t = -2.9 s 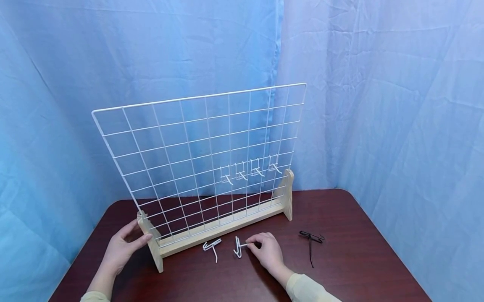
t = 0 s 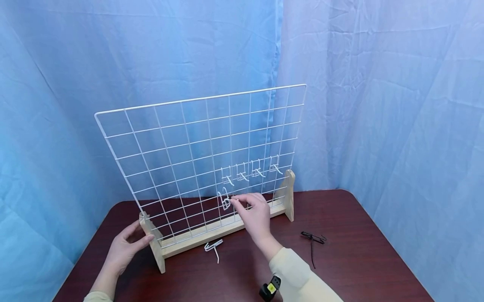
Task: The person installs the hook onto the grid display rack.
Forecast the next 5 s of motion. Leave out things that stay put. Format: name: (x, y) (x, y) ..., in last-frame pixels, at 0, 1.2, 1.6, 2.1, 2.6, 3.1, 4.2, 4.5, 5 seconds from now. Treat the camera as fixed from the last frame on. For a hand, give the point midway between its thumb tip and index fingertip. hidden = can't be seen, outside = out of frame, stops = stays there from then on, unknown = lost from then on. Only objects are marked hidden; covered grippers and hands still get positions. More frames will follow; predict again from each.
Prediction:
white wire hook: (225, 200) (212, 181) stops
right hand: (235, 198) (220, 179) (218, 176) (215, 179) (213, 187) (216, 198) (219, 236) (220, 242) (220, 250)

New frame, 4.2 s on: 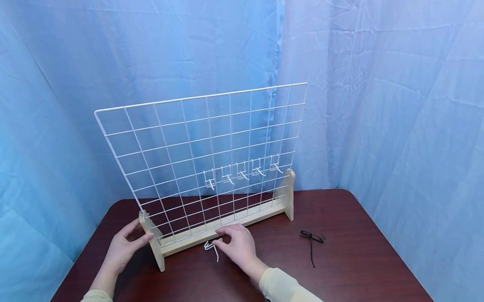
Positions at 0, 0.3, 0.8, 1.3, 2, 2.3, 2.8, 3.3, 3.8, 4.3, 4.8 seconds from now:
white wire hook: (213, 246) (213, 246) (213, 246) (213, 246) (213, 244) (212, 245) (210, 258) (210, 258) (211, 254) (214, 251) (216, 246)
right hand: (219, 234) (219, 240) (220, 249) (219, 251) (222, 251) (223, 251) (223, 253) (225, 253) (225, 249) (226, 243) (226, 238)

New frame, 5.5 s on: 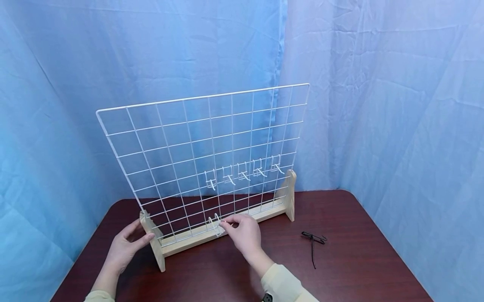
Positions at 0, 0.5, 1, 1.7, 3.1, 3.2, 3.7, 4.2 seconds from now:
white wire hook: (217, 226) (209, 214) (203, 202) (195, 189) (190, 182) (190, 182) (191, 186) (193, 186)
right hand: (225, 221) (218, 210) (211, 199) (202, 186) (196, 182) (196, 181) (194, 184) (197, 188)

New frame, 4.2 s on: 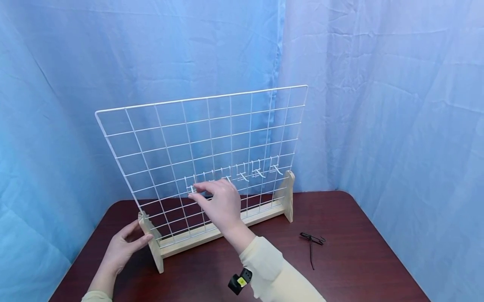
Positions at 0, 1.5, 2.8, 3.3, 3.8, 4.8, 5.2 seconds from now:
black wire hook: (311, 241) (311, 241) (311, 241) (311, 241) (311, 241) (305, 239) (301, 241)
right hand: (196, 189) (261, 230) (311, 243) (314, 246) stops

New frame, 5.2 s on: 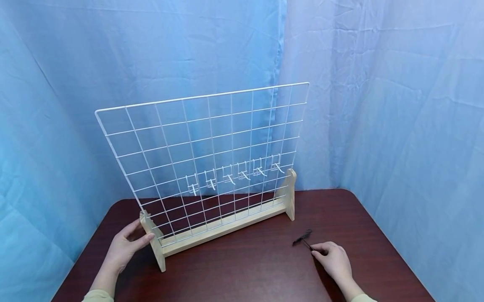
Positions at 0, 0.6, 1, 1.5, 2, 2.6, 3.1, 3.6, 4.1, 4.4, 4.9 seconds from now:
black wire hook: (303, 240) (302, 240) (300, 242) (292, 246) (282, 242) (274, 220) (275, 199) (274, 189) stops
right hand: (315, 248) (315, 246) (315, 245) (307, 246) (298, 239) (290, 218) (289, 198) (288, 188) (285, 187) (282, 188) (281, 194)

